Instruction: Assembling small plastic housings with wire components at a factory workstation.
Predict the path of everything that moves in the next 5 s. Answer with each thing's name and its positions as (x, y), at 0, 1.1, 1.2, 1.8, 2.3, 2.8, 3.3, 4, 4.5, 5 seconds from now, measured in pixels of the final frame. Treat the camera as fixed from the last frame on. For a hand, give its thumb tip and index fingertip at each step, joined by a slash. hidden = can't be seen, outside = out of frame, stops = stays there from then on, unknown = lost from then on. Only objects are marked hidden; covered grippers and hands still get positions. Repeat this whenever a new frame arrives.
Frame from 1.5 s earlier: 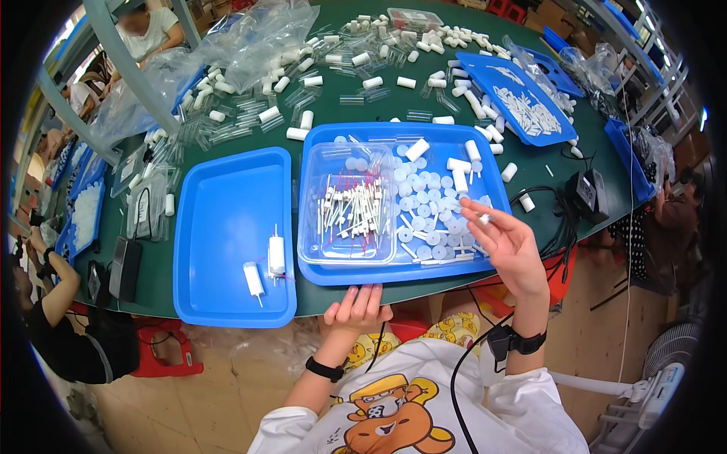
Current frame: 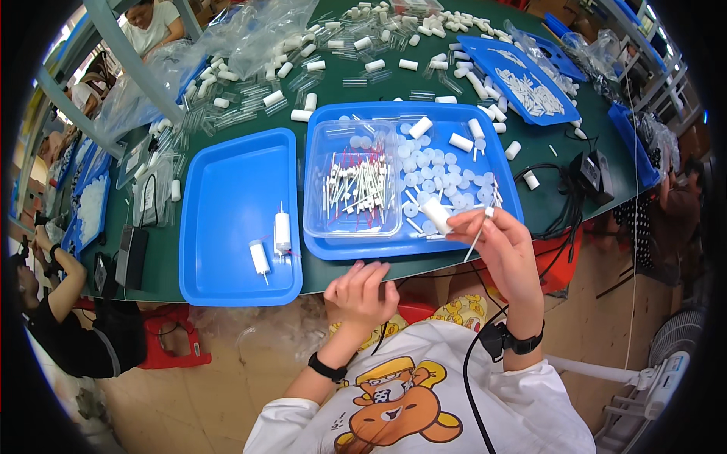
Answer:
white cylindrical plastic housing: (437, 216) (379, 287) (380, 292) (360, 302) (355, 301) (346, 303) (337, 303) (332, 308) (338, 309) (369, 320)
white stem component with red wires: (480, 229) (442, 291) (442, 291) (410, 307) (404, 294) (395, 294) (387, 290) (382, 291) (384, 291) (408, 304)
thin white sleeve tube: hidden hidden hidden hidden hidden hidden hidden (427, 288) (415, 288) (423, 304)
left hand: (392, 282)/(382, 262) (396, 291)/(399, 279) (403, 295)/(401, 282) (394, 296)/(389, 294) (381, 292)/(381, 289) (373, 293)/(373, 290) (365, 291)/(365, 287) (358, 291)/(358, 286) (367, 293)/(364, 288) (400, 307)/(399, 297)
right hand: (485, 219)/(468, 231) (444, 302)/(420, 306) (444, 302)/(421, 307) (478, 223)/(479, 218) (481, 218)/(478, 212) (481, 218)/(479, 213) (471, 229)/(470, 218) (438, 293)/(437, 283) (441, 292)/(439, 280) (423, 309)/(426, 299)

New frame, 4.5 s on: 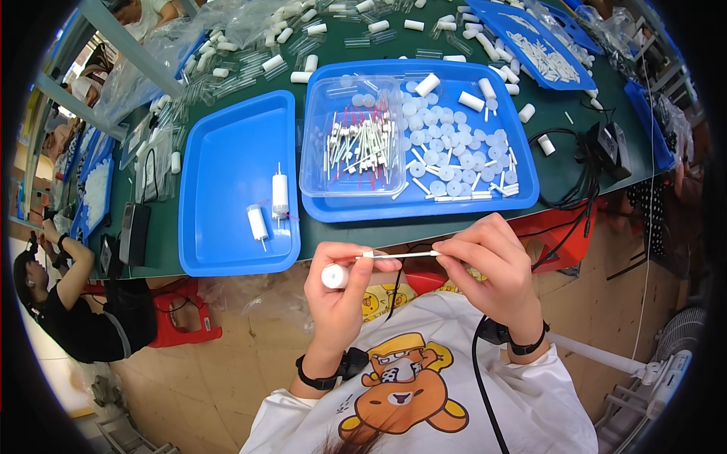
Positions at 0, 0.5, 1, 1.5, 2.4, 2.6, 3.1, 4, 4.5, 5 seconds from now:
white cylindrical plastic housing: (335, 276) (369, 288) (374, 291) (379, 295) (416, 158) (407, 155) stops
white stem component with red wires: (386, 257) (412, 271) (416, 277) (425, 278) (504, 222) (483, 181) (482, 187) (481, 200) (482, 257) (477, 272)
thin white sleeve tube: (420, 254) (429, 272) (425, 279) (439, 279) (510, 230) hidden hidden hidden hidden hidden
translucent round plastic cap: (437, 187) (437, 187) (437, 187) (437, 187) (437, 187) (437, 187) (438, 190) (444, 216) (435, 248) (431, 263)
left hand: (368, 259)/(364, 253) (403, 275)/(402, 264) (413, 280)/(408, 267) (419, 283)/(417, 268) (430, 235)/(404, 186) (437, 245)/(416, 191) (438, 250)/(423, 195) (435, 240)/(420, 188) (429, 261)/(426, 226) (420, 277)/(425, 239)
right hand: (448, 260)/(447, 246) (429, 277)/(431, 266) (426, 285)/(428, 270) (430, 286)/(434, 270) (495, 225)/(501, 217) (487, 187)/(488, 182) (447, 184)/(448, 179) (493, 206)/(487, 201) (498, 256)/(491, 248) (490, 271)/(488, 261)

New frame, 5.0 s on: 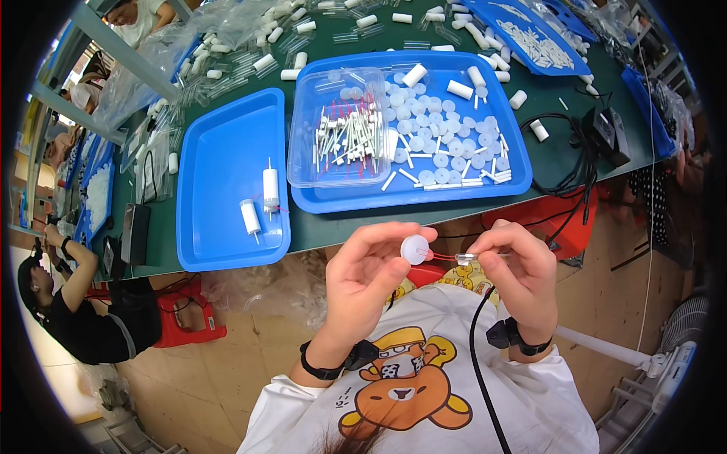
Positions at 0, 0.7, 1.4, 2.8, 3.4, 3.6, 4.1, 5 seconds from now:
white cylindrical plastic housing: (390, 143) (390, 143) (390, 143) (390, 143) (390, 143) (390, 143) (390, 143) (401, 172)
white stem component with red wires: (466, 259) (471, 255) (450, 265) (425, 287) (422, 276) (439, 286) (446, 275) (404, 164)
thin white sleeve tube: hidden hidden hidden (438, 287) (442, 282) (443, 281) (446, 277) (404, 165)
translucent round plastic cap: (415, 250) (416, 256) (430, 262) (406, 284) (408, 268) (432, 277) (443, 248) (400, 136)
left hand: (404, 264)/(408, 226) (410, 273)/(414, 235) (427, 280)/(429, 243) (410, 299)/(408, 265) (412, 285)/(404, 250) (429, 288)/(410, 250) (416, 264)/(398, 238) (366, 239)/(359, 236)
right hand: (479, 258)/(476, 248) (480, 259)/(488, 246) (458, 279)/(464, 253) (437, 293)/(434, 276) (438, 280)/(440, 267) (446, 281)/(442, 262) (447, 259)/(439, 240) (403, 140)/(402, 134)

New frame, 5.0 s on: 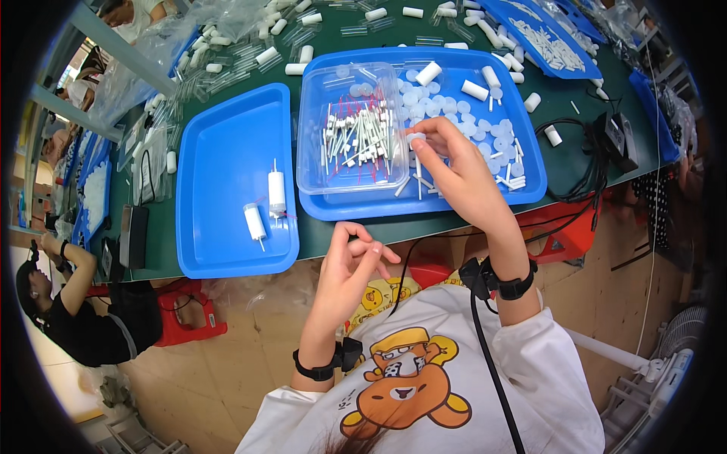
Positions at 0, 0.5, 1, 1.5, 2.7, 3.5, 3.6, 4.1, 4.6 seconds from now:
white cylindrical plastic housing: (420, 181) (428, 204) (430, 253) (424, 264) (432, 274) (372, 238) (375, 241) (403, 230) (401, 227)
white stem component with red wires: (418, 168) (470, 228) (480, 268) (479, 276) (437, 259) hidden hidden hidden hidden
thin white sleeve tube: (418, 169) (470, 234) (481, 277) (479, 284) hidden hidden hidden hidden hidden
translucent round plastic cap: (416, 138) (469, 195) (478, 244) (475, 252) (438, 255) (386, 226) (388, 229) (413, 221) (411, 215)
left hand: (377, 245)/(369, 241) (384, 251)/(389, 242) (430, 264)/(423, 225) (433, 280)/(427, 236) (433, 277)/(418, 262) (387, 242)/(366, 234) (392, 243)/(371, 232) (414, 235)/(396, 230) (409, 222)/(390, 226)
right hand: (418, 143)/(417, 135) (472, 201)/(461, 185) (483, 251)/(471, 231) (481, 261)/(464, 240) (449, 263)/(436, 243) (485, 197)/(480, 158) (485, 126)/(482, 87) (430, 39)/(437, 19) (433, 52)/(434, 36)

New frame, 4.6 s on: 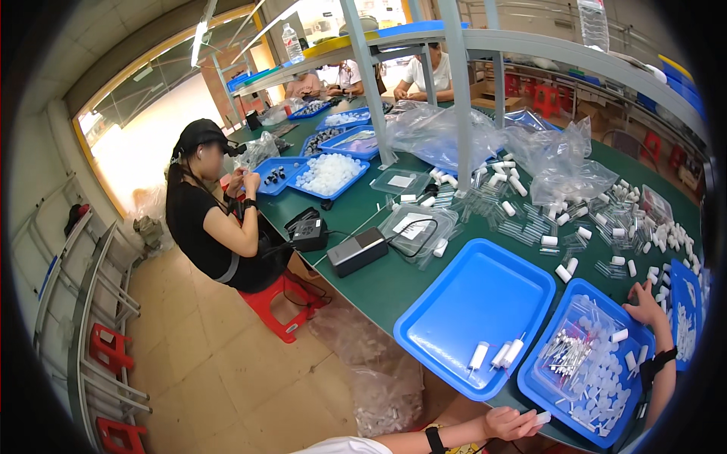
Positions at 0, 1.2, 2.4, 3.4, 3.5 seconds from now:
white cylindrical plastic housing: (540, 420) hidden hidden (261, 335) (260, 335)
left hand: (537, 419)/(532, 415) (220, 268)/(218, 266) (239, 262)/(237, 253) (266, 332)/(265, 338) (267, 331)/(266, 337)
right hand: (626, 310)/(633, 296) (612, 382)/(618, 373) stops

